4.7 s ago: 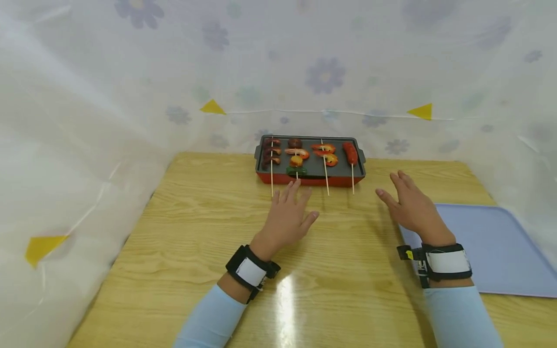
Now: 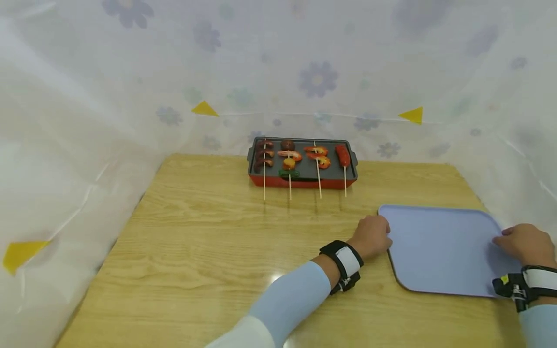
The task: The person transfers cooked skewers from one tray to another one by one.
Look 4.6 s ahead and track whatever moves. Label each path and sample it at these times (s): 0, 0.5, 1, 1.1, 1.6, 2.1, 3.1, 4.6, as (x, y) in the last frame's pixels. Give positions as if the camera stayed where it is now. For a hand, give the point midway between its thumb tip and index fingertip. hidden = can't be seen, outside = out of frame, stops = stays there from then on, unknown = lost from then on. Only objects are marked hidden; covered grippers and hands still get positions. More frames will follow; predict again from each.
light blue plastic tray: (449, 249) (438, 250) (427, 250) (425, 250) (417, 252) (407, 254) (387, 257) (350, 259)
left hand: (386, 239) (383, 237) (373, 238) (371, 238) (364, 241) (355, 244) (333, 248) (290, 249)

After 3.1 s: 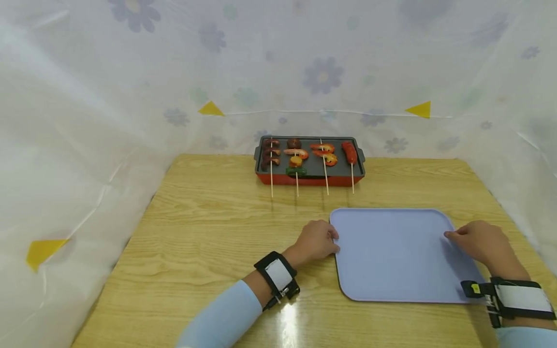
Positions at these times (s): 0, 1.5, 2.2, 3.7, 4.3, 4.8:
light blue plastic tray: (396, 253) (359, 255) (342, 254) (318, 249) stops
left hand: (341, 245) (298, 246) (282, 244) (260, 229) stops
right hand: (455, 238) (414, 237) (400, 239) (365, 192) (355, 180) (355, 180)

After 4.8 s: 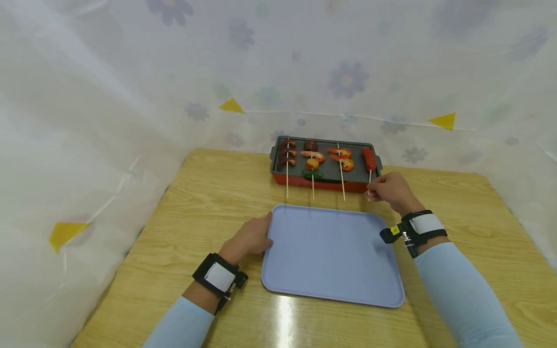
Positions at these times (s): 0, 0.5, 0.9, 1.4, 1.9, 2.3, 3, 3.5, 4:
red sausage skewer: (370, 164) (382, 161) (388, 177) (390, 208) (391, 244) (389, 253) stops
right hand: (371, 187) (382, 187) (391, 208) (395, 246) (396, 284) (396, 293) (393, 295) (396, 285) (380, 227)

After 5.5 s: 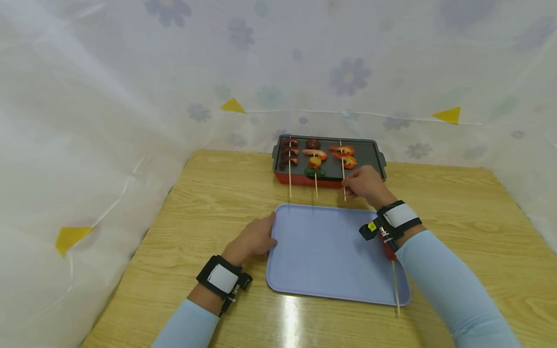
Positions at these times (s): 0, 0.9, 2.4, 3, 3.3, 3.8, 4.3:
skewer with two shrimp: (344, 160) (356, 158) (370, 219) (365, 239) (364, 241) (361, 239) (361, 225)
right hand: (346, 185) (360, 190) (375, 261) (368, 282) (365, 284) (362, 283) (406, 250)

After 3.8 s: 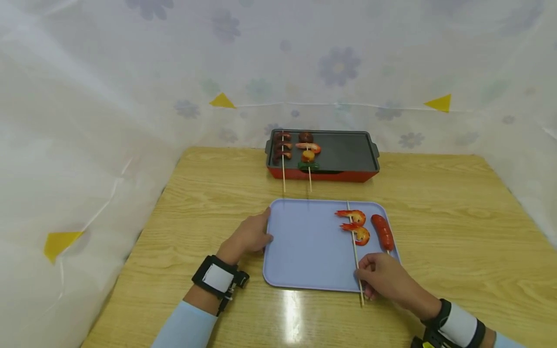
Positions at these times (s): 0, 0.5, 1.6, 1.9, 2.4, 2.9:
light blue plastic tray: (331, 244) (331, 244) (324, 232) (324, 226) stops
skewer with two shrimp: (355, 232) (354, 218) stops
left hand: (273, 221) (273, 221) (268, 212) (268, 206) (283, 196) unknown
right hand: (358, 275) (401, 241) (390, 244) (387, 239) (386, 239) unknown

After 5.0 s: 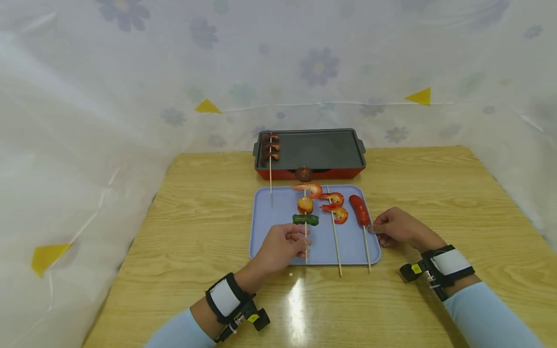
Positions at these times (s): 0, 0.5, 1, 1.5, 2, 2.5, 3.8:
mixed vegetable and shrimp skewer: (305, 205) (306, 213) (303, 215) stops
left hand: (311, 238) (314, 243) (312, 244) (309, 247) (309, 248) (294, 219) unknown

